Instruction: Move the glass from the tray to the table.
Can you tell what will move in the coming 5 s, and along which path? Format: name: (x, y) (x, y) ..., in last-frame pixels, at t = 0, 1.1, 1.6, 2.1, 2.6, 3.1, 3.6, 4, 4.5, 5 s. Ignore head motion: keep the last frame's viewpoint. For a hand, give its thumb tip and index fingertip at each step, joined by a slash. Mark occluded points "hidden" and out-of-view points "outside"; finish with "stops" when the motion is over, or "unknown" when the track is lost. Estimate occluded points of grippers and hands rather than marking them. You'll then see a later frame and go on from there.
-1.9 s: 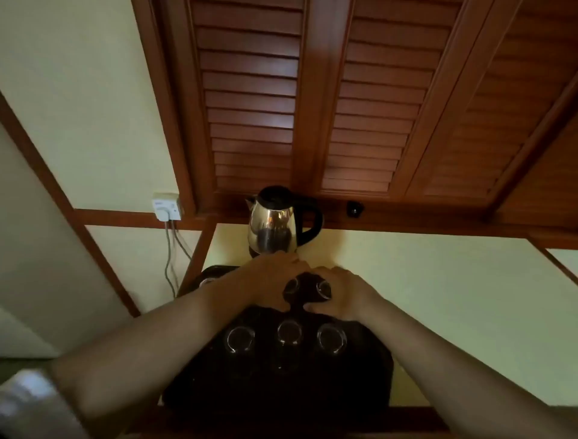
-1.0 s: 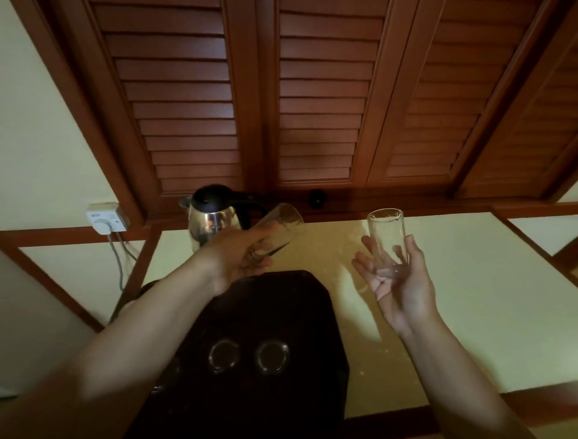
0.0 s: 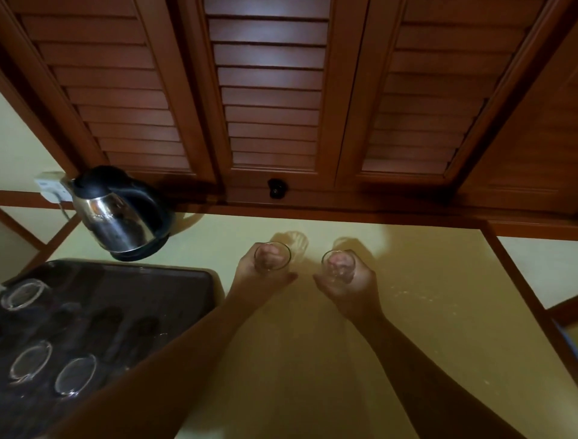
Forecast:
clear drinking glass: (41, 364) (41, 364) (41, 364) (71, 340) (105, 314) (248, 336) (257, 355) stops
clear drinking glass: (83, 377) (83, 377) (83, 377) (100, 358) (234, 306) (349, 347) (339, 355) stops
left hand: (299, 272)/(279, 260) (232, 303)/(221, 239) (9, 378)/(45, 323) (54, 372)/(77, 344) (106, 340)/(97, 312) (275, 359)/(264, 332) (279, 372)/(270, 348) (269, 406)/(259, 313) (47, 378)/(70, 280) outside
right hand: (315, 275)/(330, 268) (288, 267)/(298, 224) (57, 393)/(65, 319) (68, 385)/(105, 352) (219, 318)/(244, 304) (318, 355)/(332, 342) (312, 361)/(328, 345) (314, 382)/(343, 300) (116, 334)/(135, 281) outside

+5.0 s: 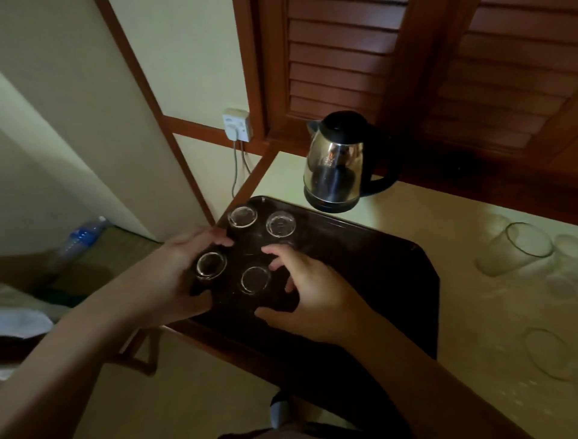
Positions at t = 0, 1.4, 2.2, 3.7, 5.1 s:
clear drinking glass: (212, 270) outside outside outside outside
clear drinking glass: (256, 285) outside outside hidden hidden
clear drinking glass: (243, 223) (243, 223) (243, 223) (243, 223) (257, 208)
clear drinking glass: (281, 230) (281, 230) (281, 230) (281, 230) (363, 218)
left hand: (214, 295)/(236, 241) outside outside (550, 311)/(509, 267) (264, 212)/(265, 204)
right hand: (256, 312)/(260, 244) outside outside outside (372, 225)/(373, 224)

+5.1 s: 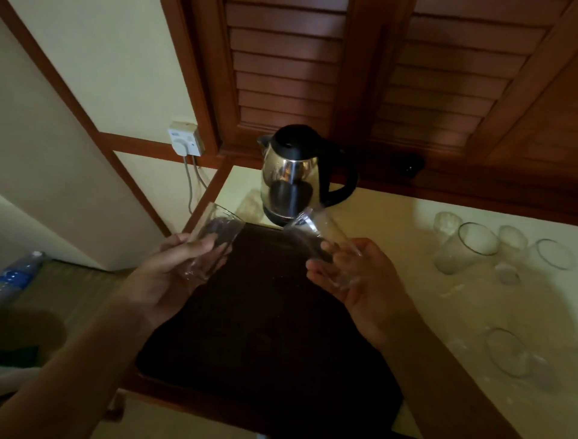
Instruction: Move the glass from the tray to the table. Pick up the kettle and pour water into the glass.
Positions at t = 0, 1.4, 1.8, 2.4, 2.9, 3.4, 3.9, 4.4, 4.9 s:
clear drinking glass: (210, 241) outside outside outside stops
clear drinking glass: (322, 243) outside outside outside stops
steel electric kettle with black handle: (294, 175) (294, 175) (294, 175) (294, 175) (294, 175) (294, 175) (294, 175) (295, 179) (346, 155)
left hand: (215, 249)/(219, 232) outside outside outside outside (277, 195)/(267, 168) (288, 192)/(267, 155) (302, 201)/(282, 152) (349, 198)/(338, 117)
right hand: (331, 255)/(334, 247) outside outside outside outside (387, 211)/(397, 188) (339, 149)/(349, 157) (328, 140)/(329, 162) (445, 96)/(408, 142)

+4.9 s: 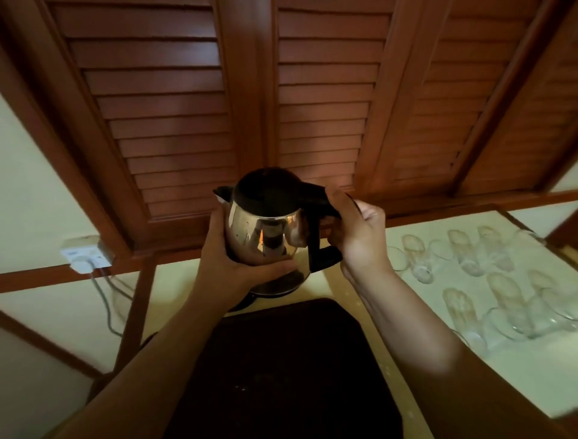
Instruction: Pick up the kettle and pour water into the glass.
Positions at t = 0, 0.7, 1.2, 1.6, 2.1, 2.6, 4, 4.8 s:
steel electric kettle with black handle: (269, 232) (522, 328) outside (565, 395) (561, 402) (564, 405) (562, 408) (566, 410)
left hand: (287, 274)/(253, 208) outside/(508, 286) outside/(559, 353) outside/(535, 357) outside/(513, 355) outside/(516, 361) outside/(515, 366) outside/(516, 367)
right hand: (329, 185)/(315, 212) outside outside outside outside outside outside outside

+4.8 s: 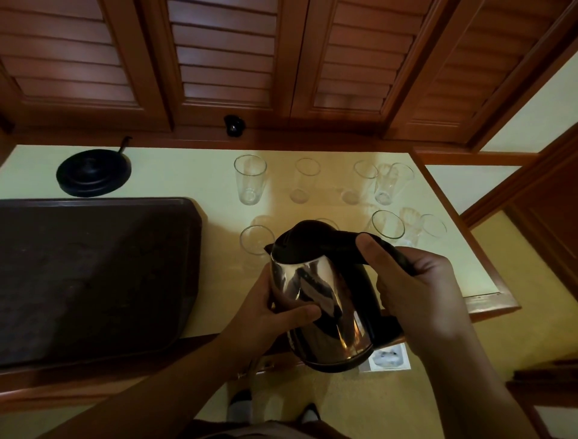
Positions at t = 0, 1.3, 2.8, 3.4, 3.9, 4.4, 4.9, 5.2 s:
steel electric kettle with black handle: (322, 295) (401, 277) (407, 269) (412, 271) (413, 275) (409, 273) (426, 266) (444, 264)
left hand: (320, 304)/(298, 260) (392, 286)/(366, 235) (395, 276)/(367, 244) (395, 279)/(371, 249) (389, 286)/(370, 256) (395, 284)/(371, 256) (415, 270)/(383, 237) (432, 265)/(399, 237)
right hand: (373, 246)/(360, 273) (501, 246)/(490, 291) (479, 220)/(452, 243) (484, 221)/(469, 250) (488, 225)/(474, 252) (483, 235)/(472, 261) (555, 236)/(499, 263) (563, 233)/(511, 262)

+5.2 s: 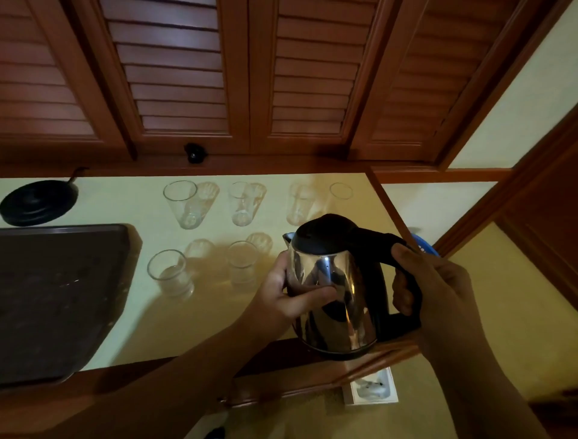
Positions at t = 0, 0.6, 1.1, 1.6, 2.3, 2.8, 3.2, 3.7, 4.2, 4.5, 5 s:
steel electric kettle with black handle: (332, 286) (362, 284) (376, 288) (382, 290) (397, 291) (399, 291) (403, 292) (391, 290) (389, 294) (413, 294) (463, 279)
left hand: (327, 287)/(311, 258) (348, 281)/(338, 263) (363, 278)/(358, 266) (370, 279)/(364, 268) (387, 275)/(367, 268) (387, 275)/(368, 261) (402, 285)/(366, 291) (393, 283)/(371, 292) (380, 283)/(362, 266) (402, 287)/(385, 268) (450, 267)/(423, 248)
right hand: (405, 250)/(394, 282) (427, 247)/(427, 277) (424, 235)/(437, 270) (420, 231)/(434, 266) (432, 230)/(454, 267) (432, 228)/(457, 265) (430, 224)/(458, 263) (423, 225)/(436, 259) (456, 248)/(445, 282) (490, 253)/(489, 286) (515, 229)/(527, 262)

